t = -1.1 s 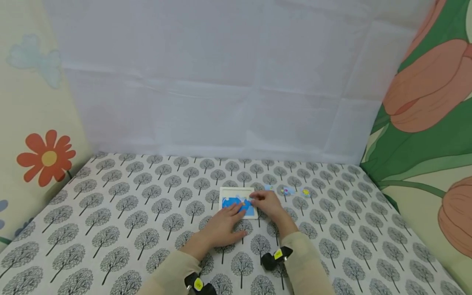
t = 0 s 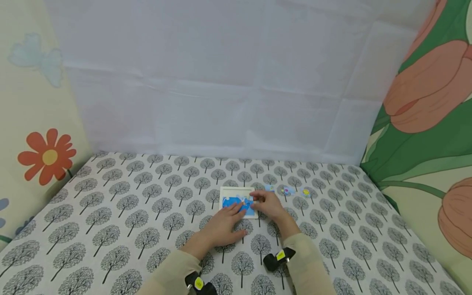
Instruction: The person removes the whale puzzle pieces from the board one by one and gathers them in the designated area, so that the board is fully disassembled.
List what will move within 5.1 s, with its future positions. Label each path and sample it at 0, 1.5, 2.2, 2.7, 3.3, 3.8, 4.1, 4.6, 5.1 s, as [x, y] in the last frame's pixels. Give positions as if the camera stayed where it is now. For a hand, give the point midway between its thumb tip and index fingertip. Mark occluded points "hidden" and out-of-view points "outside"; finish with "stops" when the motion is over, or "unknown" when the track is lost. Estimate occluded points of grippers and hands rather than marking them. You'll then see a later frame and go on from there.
light blue puzzle piece with whale tail: [249, 199] [260, 192] [288, 193] [301, 194] [309, 199] [309, 203] stops
right hand: [235, 198] [247, 190] [274, 191] [286, 192] [293, 197] [295, 201] stops

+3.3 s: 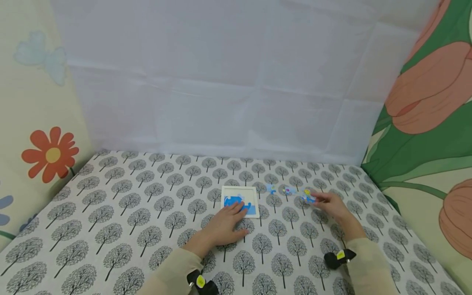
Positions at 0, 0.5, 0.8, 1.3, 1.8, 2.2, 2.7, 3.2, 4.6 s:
right hand: [295, 197] [296, 201] [296, 201] [296, 202] [296, 203] [296, 201] [293, 193] [269, 187] [228, 196]

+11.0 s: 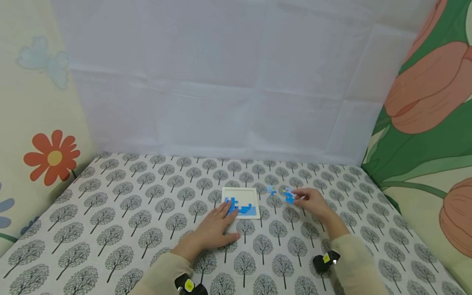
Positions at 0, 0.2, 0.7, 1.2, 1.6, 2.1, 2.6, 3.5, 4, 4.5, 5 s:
right hand: [276, 196] [278, 197] [280, 201] [279, 202] [279, 201] [279, 201] [280, 197] [239, 191] [224, 193] [220, 197] [219, 197]

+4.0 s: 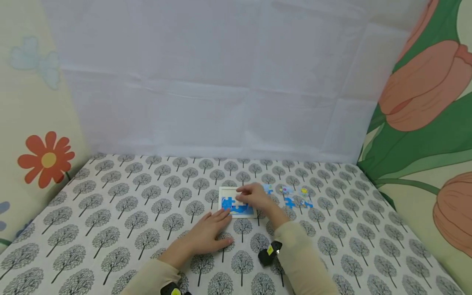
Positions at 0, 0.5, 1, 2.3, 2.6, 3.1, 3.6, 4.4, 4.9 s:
blue puzzle piece with whale head: [227, 202] [227, 202] [227, 202] [228, 202] [228, 201] [229, 197] [239, 190] [262, 191] [271, 195]
right hand: [221, 193] [217, 196] [216, 197] [214, 199] [215, 198] [216, 195] [225, 189] [248, 190] [257, 194]

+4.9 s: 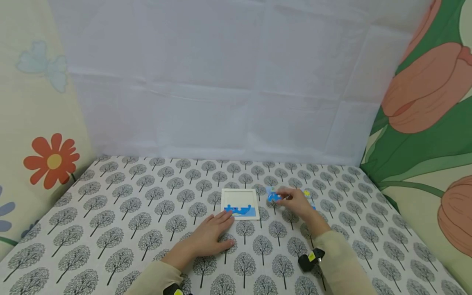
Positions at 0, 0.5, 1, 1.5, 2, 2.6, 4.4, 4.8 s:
right hand: [259, 196] [261, 200] [260, 202] [261, 199] [251, 197] [238, 205] [236, 208] [236, 209]

